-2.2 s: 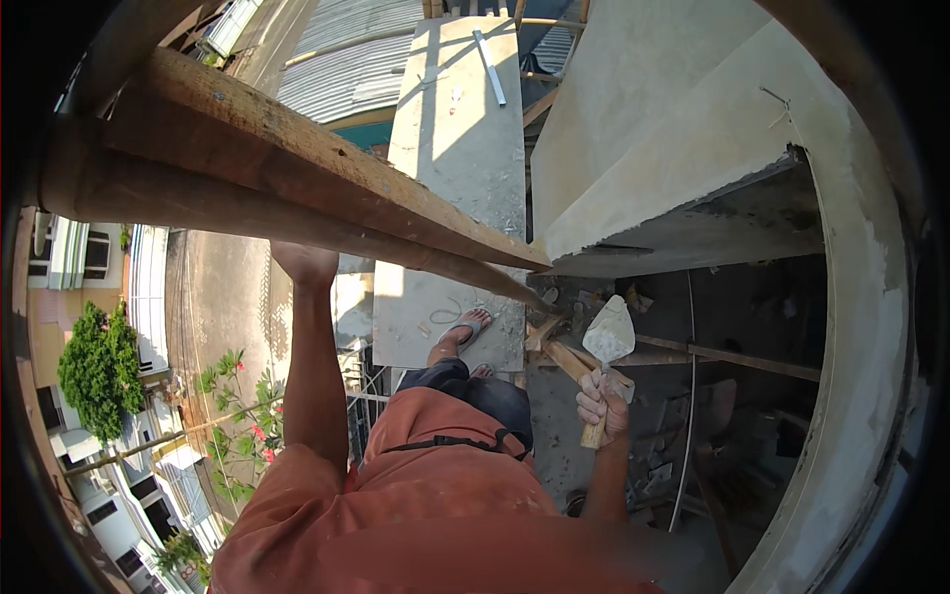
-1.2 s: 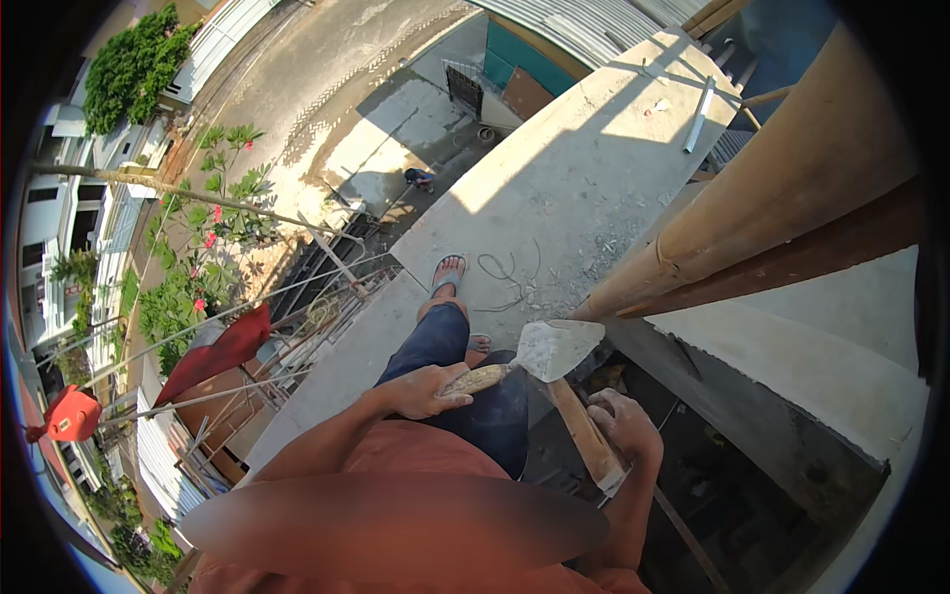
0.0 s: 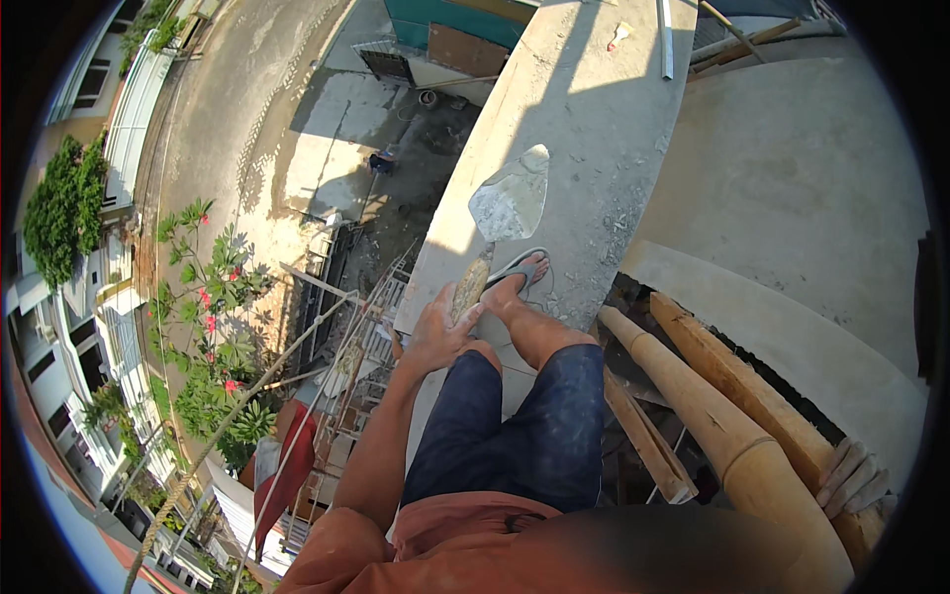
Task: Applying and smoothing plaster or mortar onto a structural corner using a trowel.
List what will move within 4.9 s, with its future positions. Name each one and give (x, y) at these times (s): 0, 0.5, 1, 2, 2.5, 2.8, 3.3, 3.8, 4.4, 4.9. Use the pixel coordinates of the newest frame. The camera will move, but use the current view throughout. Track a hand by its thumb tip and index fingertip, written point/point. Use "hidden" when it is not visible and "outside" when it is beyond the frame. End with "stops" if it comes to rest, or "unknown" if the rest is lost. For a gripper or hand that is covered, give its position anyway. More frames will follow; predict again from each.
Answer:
mortar trowel with wooden handle: (493, 238) (683, 76) (787, 143) (811, 183) (831, 226) (833, 238) (837, 273) (854, 324) (857, 365) (860, 341)
left hand: (470, 310)/(446, 287) (663, 124)/(652, 120) (762, 158)/(751, 156) (798, 172)/(787, 169) (823, 206)/(817, 200) (833, 208)/(826, 203) (848, 218)/(842, 220) (863, 257)/(853, 263) unknown

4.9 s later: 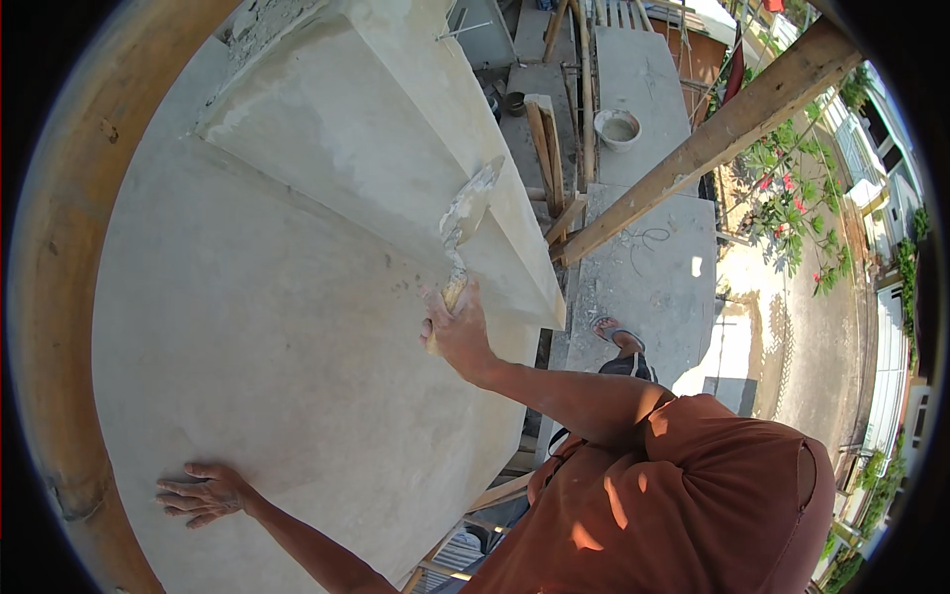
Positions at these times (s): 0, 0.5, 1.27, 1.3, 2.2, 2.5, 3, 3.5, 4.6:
mortar trowel with wooden handle: (460, 249) (477, 259) (540, 277) (541, 273) (492, 272) (467, 267) (491, 267) (544, 208) outside
right hand: (425, 293)/(442, 288) (437, 310)/(455, 305) (540, 308)/(520, 325) (552, 297)/(527, 318) (511, 284)/(469, 311) (494, 282)/(451, 315) (505, 281)/(467, 313) (592, 232)/(566, 256) outside

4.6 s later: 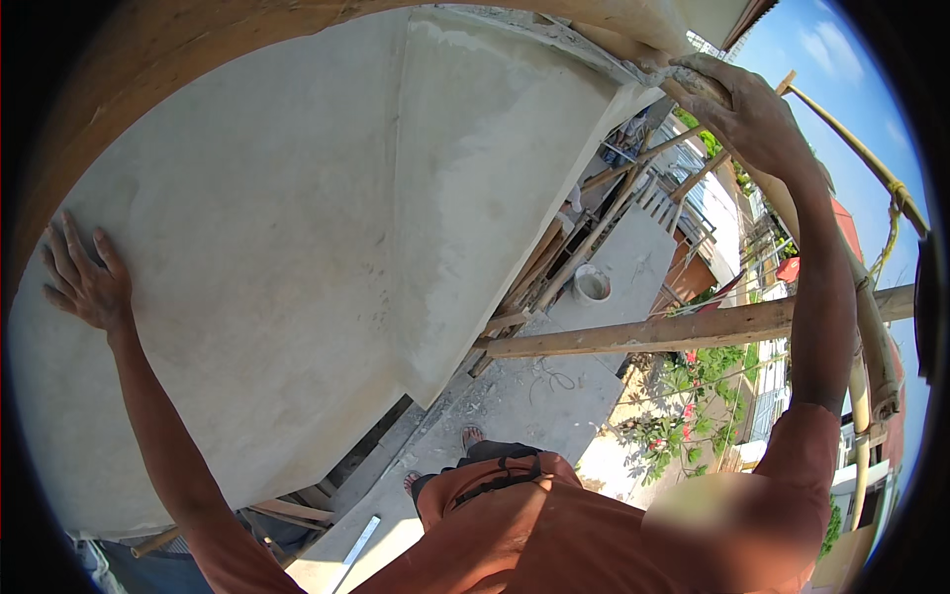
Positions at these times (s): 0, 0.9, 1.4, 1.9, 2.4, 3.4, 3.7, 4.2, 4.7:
mortar trowel with wooden handle: (650, 71) (609, 58) (645, 57) (623, 63) (606, 54) (485, 147) (480, 102) (445, 120) (437, 115)
right hand: (685, 100)/(690, 64) (651, 80)/(662, 45) (688, 71)/(702, 44) (666, 76)/(672, 40) (655, 65)/(671, 34) (450, 205)/(472, 201) (442, 146)/(459, 149) (417, 162)/(433, 161) (414, 156)/(422, 158)

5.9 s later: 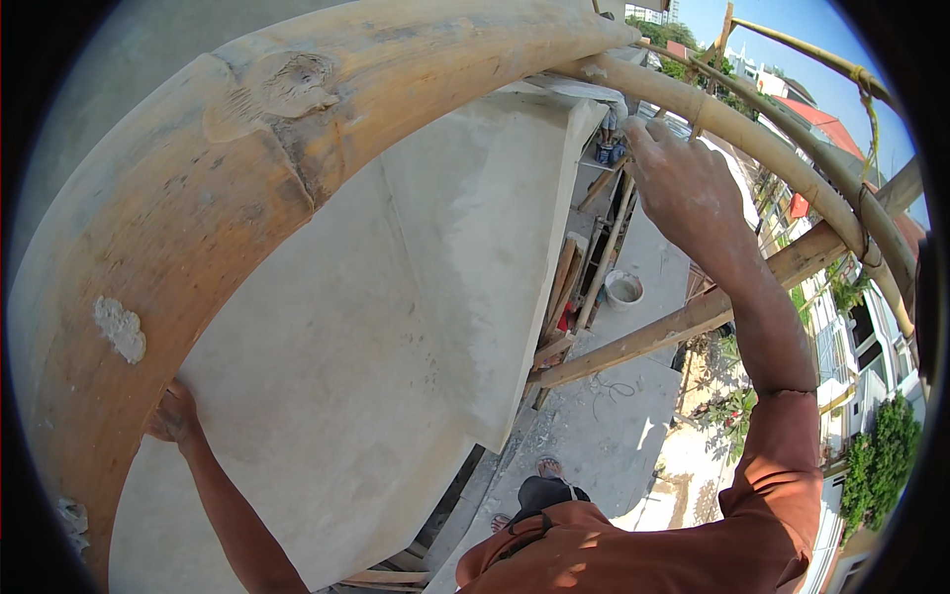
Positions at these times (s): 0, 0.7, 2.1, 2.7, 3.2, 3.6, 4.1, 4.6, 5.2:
mortar trowel with wooden handle: (601, 101) (642, 114) (616, 92) (506, 91) (558, 96) (511, 89) (611, 106) (553, 99) (612, 89)
right hand: (642, 164)/(637, 129) (687, 171)/(682, 152) (657, 154)/(657, 148) (517, 134)/(518, 124) (587, 138)/(589, 133) (526, 136)/(528, 128) (646, 160)/(645, 154) (597, 154)/(596, 149) (655, 145)/(650, 126)

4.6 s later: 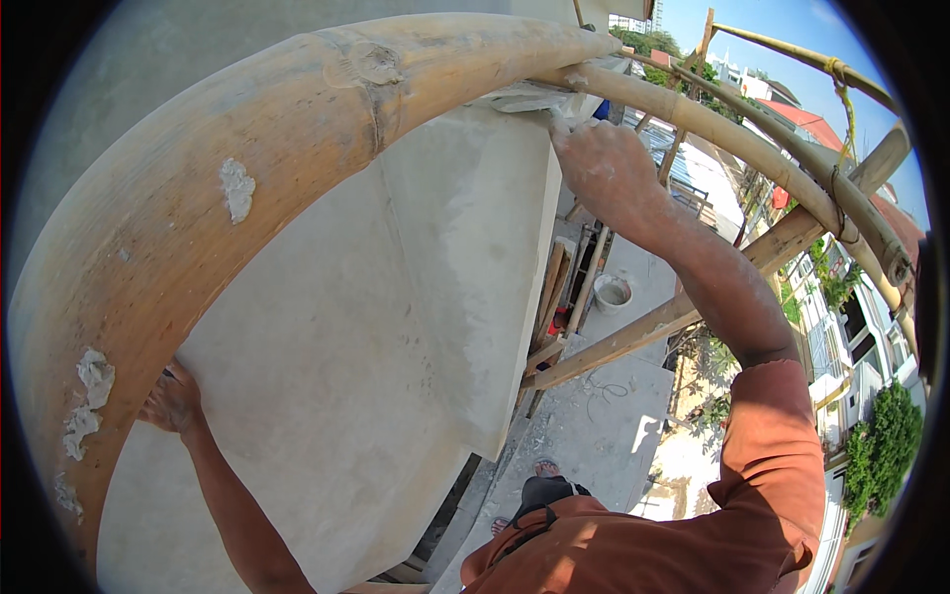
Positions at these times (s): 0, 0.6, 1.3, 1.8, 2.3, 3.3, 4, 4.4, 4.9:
mortar trowel with wooden handle: (537, 104) (588, 93) (596, 104) (564, 105) (441, 101) (485, 96) (395, 105) (381, 116) (440, 104)
left hand: (160, 347)/(133, 348) (163, 345)/(136, 345) (160, 346)/(131, 344) (159, 346)/(125, 340) (159, 342)/(123, 330) stops
right hand: (577, 151)/(576, 147) (628, 139)/(623, 124) (639, 164)/(631, 139) (601, 161)/(591, 126) (465, 120)/(463, 112) (509, 133)/(515, 131) (419, 131)/(419, 129) (427, 157)/(418, 145) (488, 157)/(469, 145)

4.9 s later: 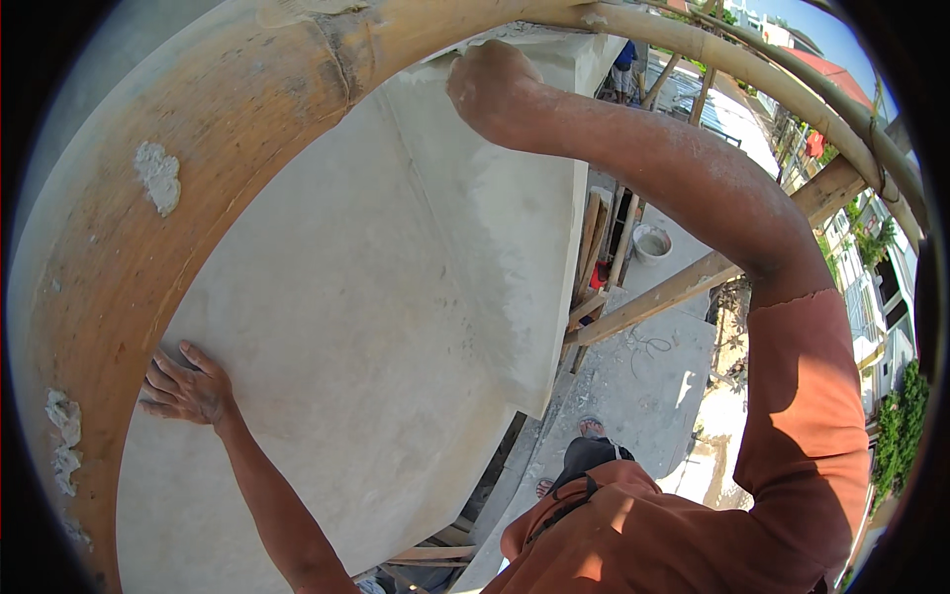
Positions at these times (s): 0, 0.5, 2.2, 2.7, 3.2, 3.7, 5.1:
mortar trowel with wooden handle: (448, 56) (554, 49) (723, 393) (705, 396) (681, 358) (682, 289) (665, 250)
left hand: (183, 342)/(144, 338) (184, 343)/(145, 337) (149, 381)/(119, 382) (606, 368)/(602, 354) (647, 297)/(648, 288) (639, 302)/(631, 271) (620, 295)/(606, 271)
right hand: (508, 107)/(486, 97) (599, 113)/(589, 104) (709, 417)/(714, 423) (681, 406)/(685, 411) (675, 351)/(678, 356) (672, 289)/(671, 294) (658, 247)/(656, 245)

